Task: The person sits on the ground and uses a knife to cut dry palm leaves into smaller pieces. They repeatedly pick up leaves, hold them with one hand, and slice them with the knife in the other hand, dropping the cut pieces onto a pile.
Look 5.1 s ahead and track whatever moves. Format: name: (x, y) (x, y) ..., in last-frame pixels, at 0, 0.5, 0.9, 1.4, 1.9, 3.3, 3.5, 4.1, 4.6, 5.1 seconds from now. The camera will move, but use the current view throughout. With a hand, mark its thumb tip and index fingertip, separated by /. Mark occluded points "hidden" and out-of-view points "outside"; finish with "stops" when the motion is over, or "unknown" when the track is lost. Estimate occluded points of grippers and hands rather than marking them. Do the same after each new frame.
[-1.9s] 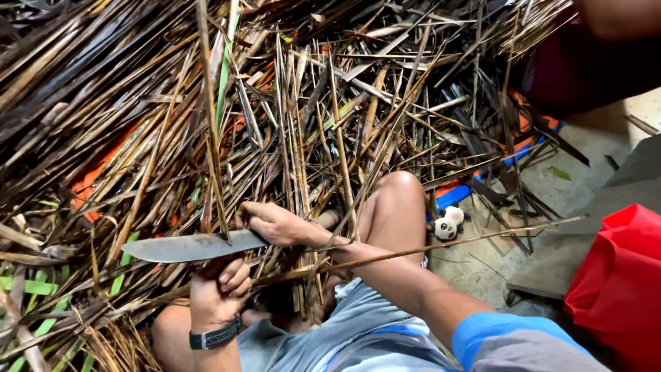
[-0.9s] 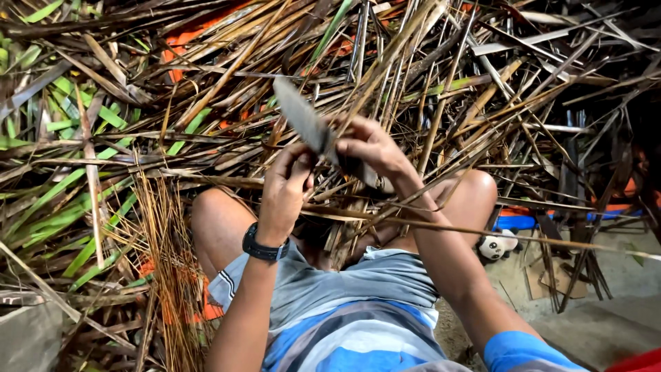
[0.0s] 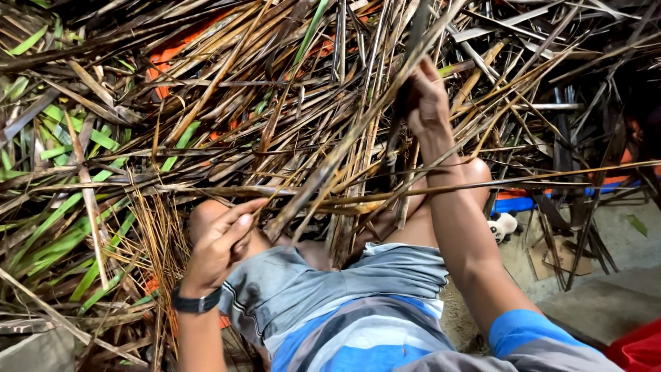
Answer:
large steel knife: (411, 64) (328, 132) (314, 151) (361, 98) (302, 168) (373, 102) (406, 91) (354, 122) (389, 98) (358, 105)
dry brown palm leaf with thin midrib: (372, 109) (385, 92) (350, 92) (377, 111) (359, 96) (397, 112) (391, 115) (385, 114) (408, 110) (387, 108)
left hand: (249, 221)/(263, 203) (280, 175)/(293, 163) (278, 176)/(292, 158) (283, 191)/(288, 179) (284, 182)/(293, 171) (273, 192)/(275, 184) (259, 207)/(263, 194) (252, 194)/(254, 182) (246, 193)/(244, 186) (247, 191)/(247, 189)
right hand: (405, 67)/(406, 56) (341, 142)/(329, 104) (324, 161)/(308, 133) (369, 111)/(367, 85) (312, 173)/(308, 168) (381, 107)/(373, 96) (406, 88)/(411, 60) (359, 130)/(355, 107) (389, 101)/(396, 75) (367, 116)/(360, 95)

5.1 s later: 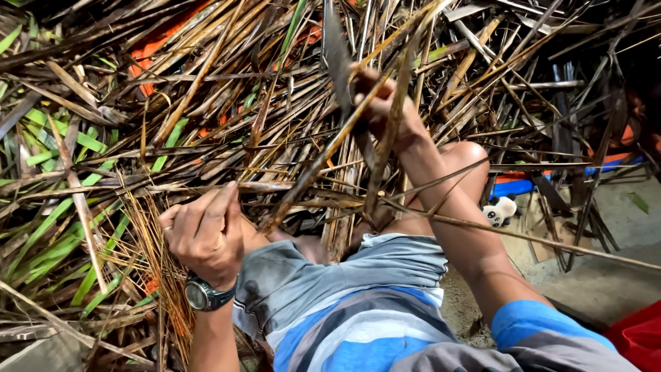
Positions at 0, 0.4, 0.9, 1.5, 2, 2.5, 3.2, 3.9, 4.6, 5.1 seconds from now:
large steel knife: (345, 91) (404, 65) (297, 153) (332, 96) (330, 110) (328, 88) (307, 101) (367, 55) (407, 54) (296, 115)
dry brown palm leaf with thin midrib: (374, 93) (392, 102) (373, 98) (375, 95) (362, 107) (336, 76) (328, 71) (347, 57) (308, 117) (305, 74)
left hand: (233, 187)/(232, 184) (224, 205)/(221, 199) (250, 183)/(248, 171) (245, 192)/(249, 185) (225, 211)/(226, 203) (267, 190)/(250, 176) (283, 127)/(284, 116) (250, 178)/(256, 168) (154, 234)/(158, 223) (260, 134)/(262, 124)
right hand: (354, 102)/(346, 80) (402, 62)/(411, 27) (307, 151)/(284, 130) (338, 103)/(331, 95) (342, 112)/(325, 83) (339, 106)/(325, 83) (321, 116)/(313, 84) (370, 58)/(373, 23) (416, 37)/(427, 5) (299, 124)/(289, 78)

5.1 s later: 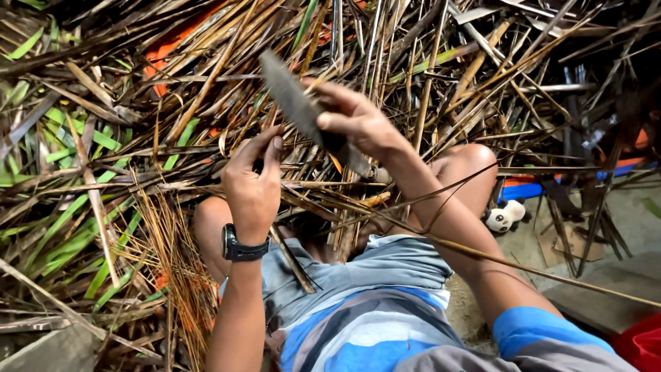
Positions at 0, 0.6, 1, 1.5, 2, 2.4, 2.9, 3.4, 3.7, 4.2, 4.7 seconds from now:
large steel knife: (312, 121) (306, 123) (352, 82) (409, 65) (301, 129) (283, 150) (289, 143) (298, 136) (326, 90) (356, 77) (350, 82)
dry brown palm leaf with thin midrib: (322, 81) (307, 85) (337, 92) (335, 114) (291, 96) (279, 120) (286, 116) (293, 112) (324, 74) (319, 97) (311, 96)
left hand: (277, 139)/(279, 129) (272, 149)/(280, 143) (270, 177)/(278, 166) (194, 241)/(202, 232) (249, 181)/(256, 167) (252, 173)/(264, 169) (253, 176)/(262, 173) (256, 190)/(261, 186) (246, 218)/(256, 210) (203, 262)/(214, 257) (199, 223)/(202, 250)
right hand: (315, 129)/(306, 85) (310, 126)/(294, 101) (350, 74)/(341, 45) (411, 46)/(419, 22) (308, 133)/(289, 106) (283, 153)/(269, 131) (290, 153)/(272, 124) (298, 137)/(283, 112) (332, 94)/(317, 73) (353, 69)/(349, 38) (350, 71)/(339, 47)

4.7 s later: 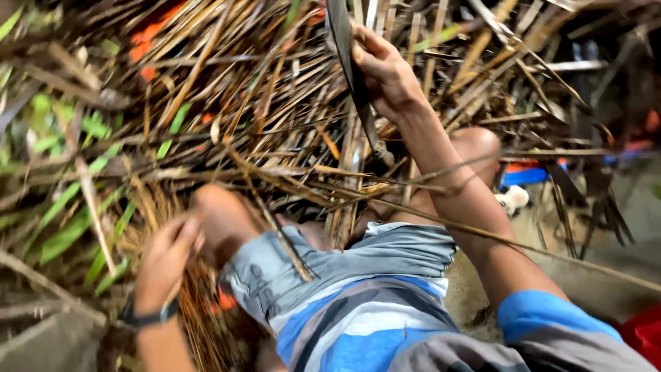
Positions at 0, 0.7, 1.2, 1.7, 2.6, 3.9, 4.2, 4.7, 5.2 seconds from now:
large steel knife: (351, 67) (303, 93) (368, 55) (374, 54) (299, 101) (296, 106) (317, 73) (312, 75) (346, 55)
dry brown palm leaf with thin midrib: (310, 83) (297, 75) (312, 110) (102, 273) (298, 83) (302, 77) (318, 50) (310, 57) (324, 63)
left hand: (197, 217)/(202, 243) (248, 177)/(262, 176) (197, 250)/(211, 246) outside (233, 212)/(238, 205) (280, 123)/(282, 112) (284, 132)/(300, 145) (275, 148)/(288, 159) (264, 169)/(275, 185)
right hand: (351, 55)/(339, 28) (310, 96)/(292, 69) (364, 45)/(362, 10) (376, 50)/(375, 12) (300, 97)/(288, 76) (289, 95)/(283, 95) (319, 74)/(307, 64) (311, 70)/(301, 42) (343, 38)/(339, 44)

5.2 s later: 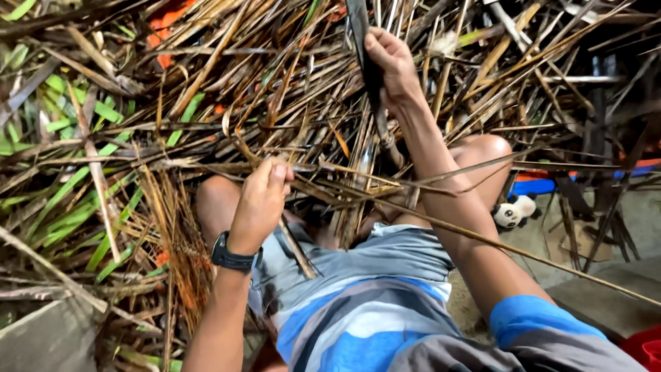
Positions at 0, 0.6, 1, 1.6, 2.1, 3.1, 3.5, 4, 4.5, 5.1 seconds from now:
large steel knife: (368, 57) (321, 109) (350, 75) (307, 129) (371, 66) (348, 88) (336, 97) (329, 121) (312, 144) (399, 74)
dry brown palm leaf with thin midrib: (346, 64) (322, 89) (341, 63) (311, 102) (310, 92) (320, 87) (322, 130) (314, 134) (293, 135) (187, 242)
left hand: (279, 166)/(289, 182) (293, 162)/(303, 175) (292, 181)/(299, 197) (286, 162)/(298, 171) (274, 176)/(285, 188) (287, 184)/(297, 196) (287, 193)/(300, 203) (294, 190)/(302, 191) (284, 194)/(295, 196) (195, 275)/(199, 264)
right hand: (366, 40)/(361, 46) (329, 117)/(313, 91) (349, 80)/(339, 50) (321, 135)/(294, 116) (364, 51)/(357, 22) (353, 95)/(332, 78) (336, 102)/(322, 83) (337, 122)/(321, 106) (324, 144)/(304, 130) (398, 70)/(391, 56)

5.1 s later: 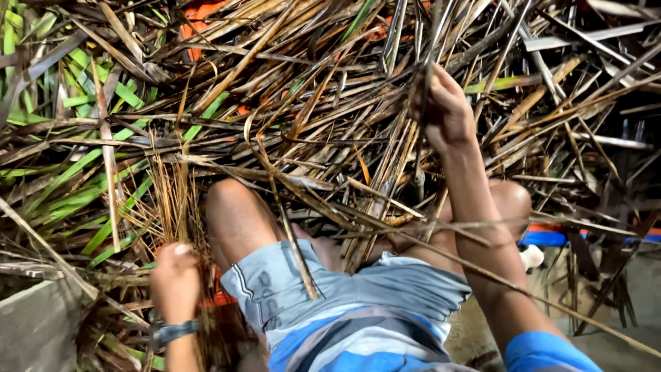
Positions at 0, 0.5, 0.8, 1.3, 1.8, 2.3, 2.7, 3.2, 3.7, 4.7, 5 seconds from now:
large steel knife: (426, 88) (460, 64) (454, 67) (482, 89) (493, 92) (489, 90) (473, 53) (474, 52) (445, 82) (395, 111) (394, 133)
long folded dry palm leaf: hidden hidden hidden outside outside (131, 6) (147, 51) (372, 32) (355, 71) (413, 52) (439, 59)
left hand: (184, 257)/(189, 247) (196, 185)/(185, 175) (234, 73)/(232, 68) (225, 16)/outside (213, 8)/outside outside outside (362, 98)/(351, 94) (317, 185)/(307, 186) (360, 183)/(381, 195) (360, 177)/(365, 180)
right hand: (426, 84)/(421, 68) (460, 87)/(434, 101) (459, 83)/(430, 105) (476, 92)/(459, 109) (473, 95)/(457, 113) (480, 93)/(462, 106) (482, 60)/(453, 76) (485, 56)/(459, 69) (452, 88)/(444, 92) (404, 124)/(393, 110) (402, 144)/(394, 121)

